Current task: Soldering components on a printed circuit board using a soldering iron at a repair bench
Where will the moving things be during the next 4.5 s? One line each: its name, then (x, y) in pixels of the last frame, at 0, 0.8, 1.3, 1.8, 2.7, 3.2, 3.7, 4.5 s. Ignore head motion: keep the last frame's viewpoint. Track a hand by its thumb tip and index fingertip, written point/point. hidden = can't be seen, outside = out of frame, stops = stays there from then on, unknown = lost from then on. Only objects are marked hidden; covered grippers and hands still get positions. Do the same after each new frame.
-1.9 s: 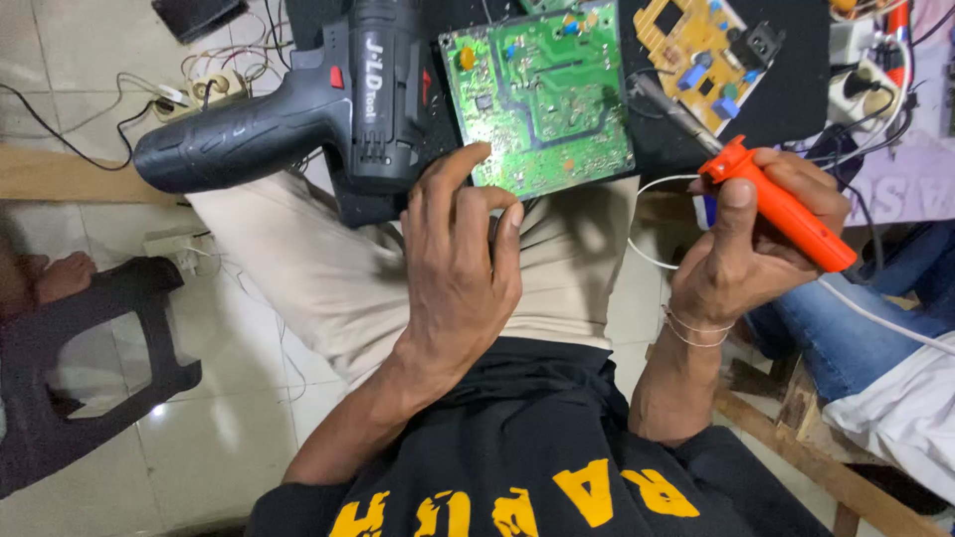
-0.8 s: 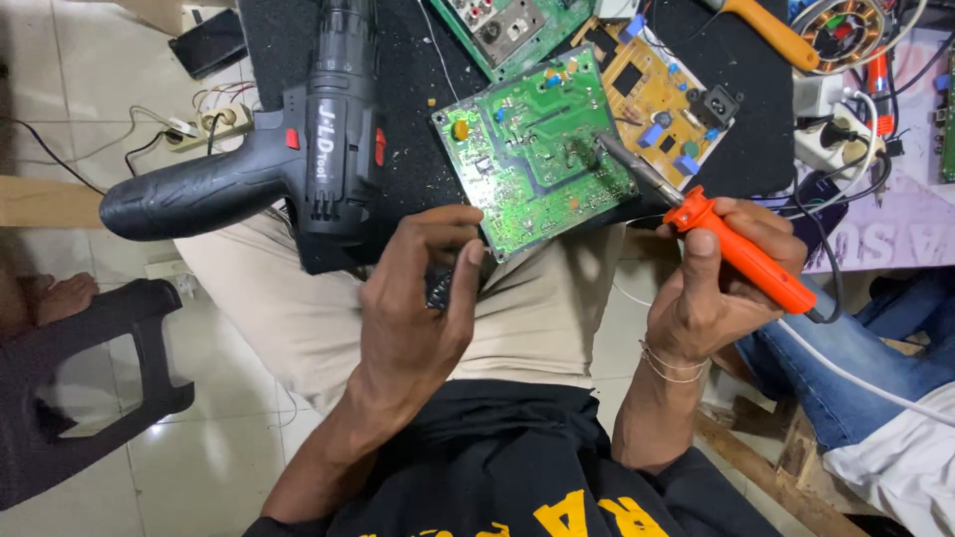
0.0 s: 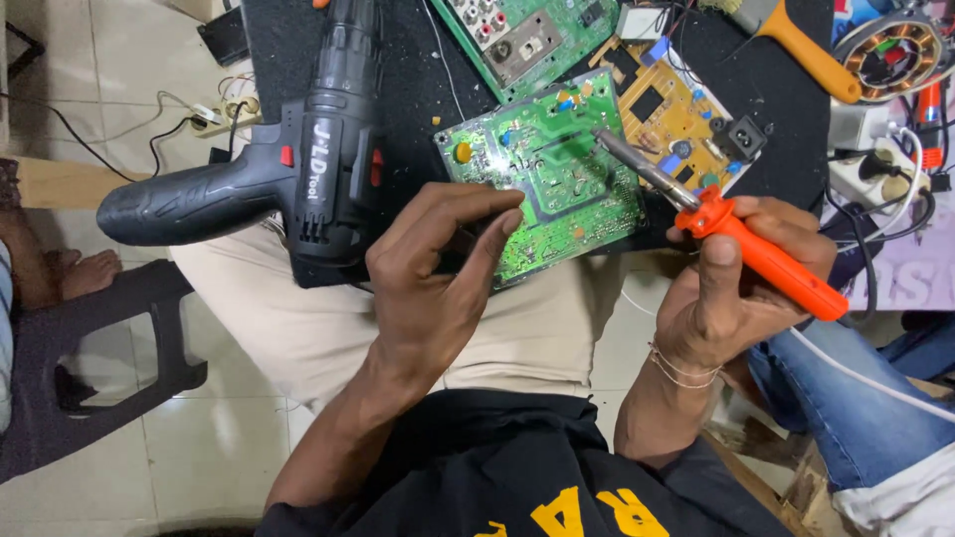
orange-handled soldering iron: (718, 221) (735, 228) (745, 235) (740, 236) (774, 242) (750, 237) (730, 236) (699, 238)
square green circuit board: (543, 176) (543, 176) (535, 177) (542, 183) (563, 216) (564, 208) stops
left hand: (515, 214)/(515, 200) (526, 198)/(532, 179) (481, 257)/(482, 251) (490, 237)/(489, 237) (482, 216)/(487, 223) (549, 196)/(554, 179) (556, 190)/(562, 180) (542, 177)/(547, 178)
right hand: (723, 238)/(759, 229) (744, 248)/(781, 232) (745, 250)/(789, 248) (746, 254)/(784, 242) (784, 262)/(823, 251) (756, 257)/(798, 247) (731, 255)/(776, 239) (696, 248)/(744, 238)

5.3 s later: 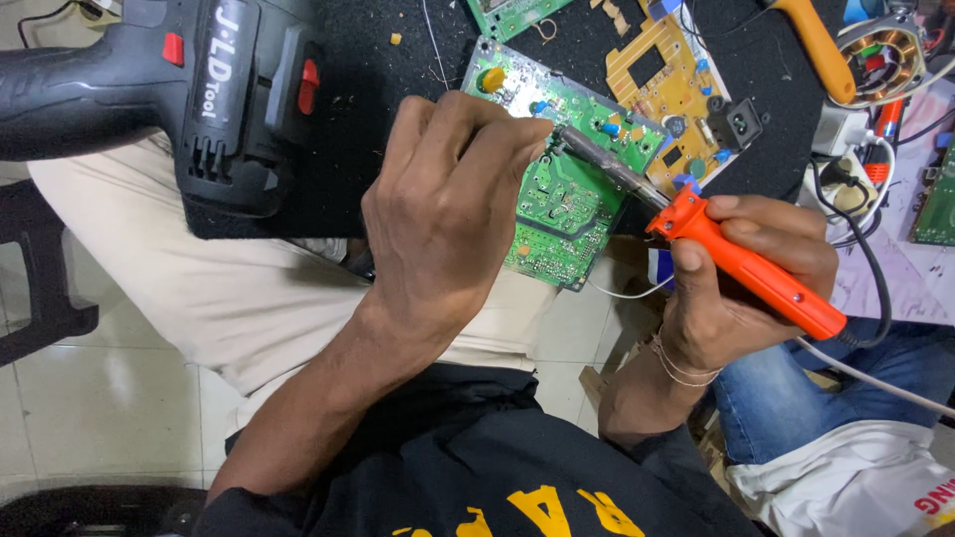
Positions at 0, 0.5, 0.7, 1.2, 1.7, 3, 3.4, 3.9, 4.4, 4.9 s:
orange-handled soldering iron: (692, 224) (690, 223) (691, 224) (692, 229) (691, 231) (699, 232) (707, 236) (715, 241) (724, 246) (727, 246)
left hand: (544, 124)/(534, 129) (539, 131)/(539, 134) (537, 138)/(538, 124) (538, 131)/(541, 128) (545, 128)/(539, 129) (549, 130)/(527, 147) (551, 125)/(527, 148) (551, 111)/(530, 148) (557, 122)/(534, 143) (554, 120)/(538, 137)
right hand: (687, 237)/(740, 233) (684, 235)/(740, 236) (685, 234)/(744, 235) (687, 237)/(733, 236) (683, 237)/(728, 238) (692, 235)/(744, 237) (696, 243)/(749, 242) (709, 250)/(759, 255) (716, 259)/(768, 262) (718, 255)/(768, 260)

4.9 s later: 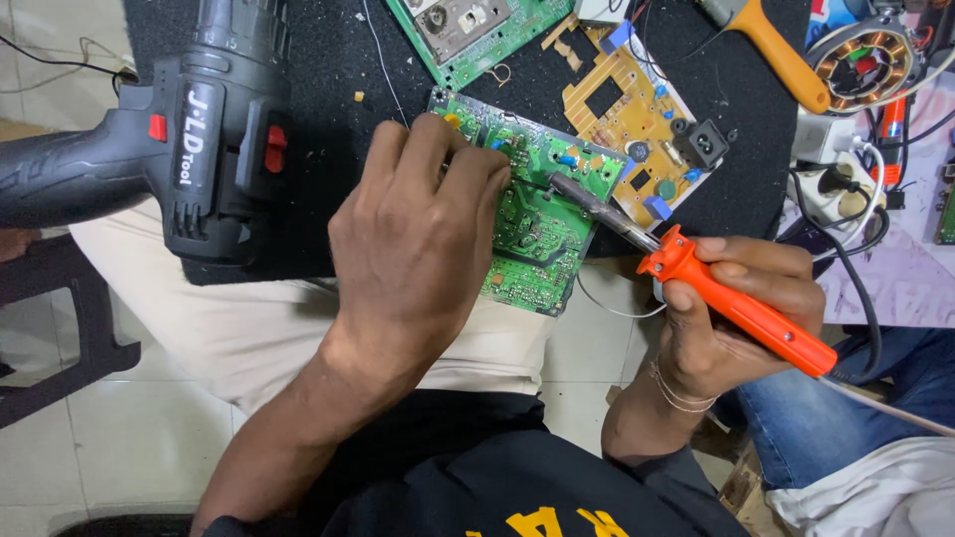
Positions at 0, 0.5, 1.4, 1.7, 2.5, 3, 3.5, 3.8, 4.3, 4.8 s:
orange-handled soldering iron: (686, 267) (661, 254) stops
left hand: (502, 157)/(487, 175) (493, 151)/(485, 174) (497, 161)/(478, 183) (495, 163)/(476, 179) (493, 161)/(469, 183) (492, 162)/(468, 180) (489, 163)/(465, 188) (478, 155)/(461, 194) stops
right hand: (676, 277)/(730, 278) (648, 264)/(702, 260) (637, 264)/(689, 258) (636, 264)/(690, 258) (640, 261)/(690, 258) (637, 262)/(689, 259) (636, 261)/(683, 256) (645, 266)/(695, 260) stops

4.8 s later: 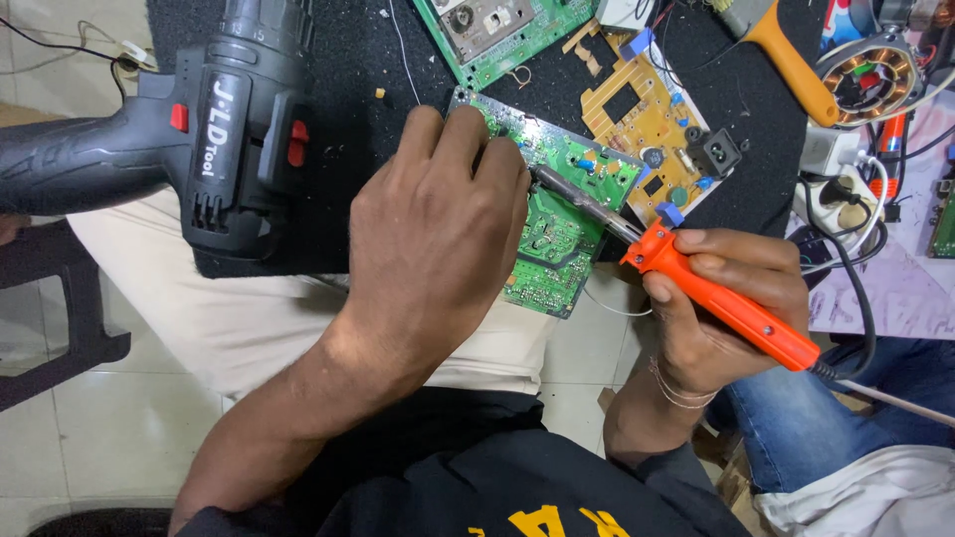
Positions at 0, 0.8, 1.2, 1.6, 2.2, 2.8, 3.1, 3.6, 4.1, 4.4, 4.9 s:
orange-handled soldering iron: (670, 260) (675, 260) (677, 261) (678, 265) (669, 260) (676, 262) (697, 278) (710, 285) (706, 278) (689, 269) (671, 260)
left hand: (505, 158)/(489, 191) (482, 170)/(487, 198) (482, 175)/(491, 192) (493, 174)/(503, 185) (469, 183)/(489, 191) (470, 171)/(485, 163) (504, 215)/(473, 219) (550, 180)/(519, 183) (526, 158)/(507, 182) (524, 157)/(497, 175) (507, 151)/(494, 177)
right hand: (653, 269)/(705, 268) (660, 273)/(711, 267) (664, 274)/(713, 269) (664, 276)/(713, 270) (654, 269)/(704, 268) (663, 273)/(713, 268) (689, 289)/(750, 293) (701, 299)/(763, 301) (698, 291)/(759, 291) (679, 280)/(731, 279) (654, 269)/(706, 264)

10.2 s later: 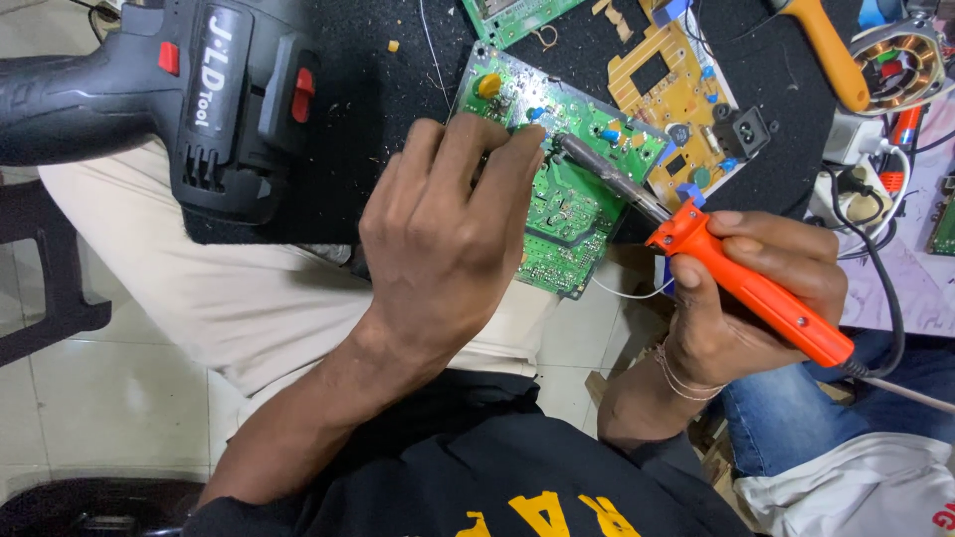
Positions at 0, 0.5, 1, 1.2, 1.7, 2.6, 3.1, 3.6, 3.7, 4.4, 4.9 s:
orange-handled soldering iron: (695, 242) (688, 239) (689, 238) (683, 248) (686, 238) (715, 273) (731, 281) (729, 278) (721, 276) (659, 260) (650, 251)
square green circuit board: (549, 170) (549, 170) (549, 170) (549, 170) (549, 170) (549, 170) (549, 170) (549, 170) (549, 170) (544, 177) (531, 181)
left hand: (537, 136)/(533, 136) (491, 185)/(497, 173) (479, 190)/(478, 179) (479, 190)/(475, 182) (496, 167)/(495, 160) (540, 147)/(511, 167) (547, 150)/(516, 164) (470, 198)/(471, 187) (463, 204)/(468, 186) (461, 175)/(469, 163) (443, 162)/(457, 145)
right hand: (687, 253)/(745, 250) (679, 246)/(737, 248) (674, 243)/(736, 248) (671, 253)/(732, 254) (681, 245)/(737, 246) (708, 286)/(765, 286) (722, 302)/(786, 300) (724, 302)/(786, 301) (717, 296)/(777, 297) (654, 274)/(712, 272) (642, 266)/(703, 261)

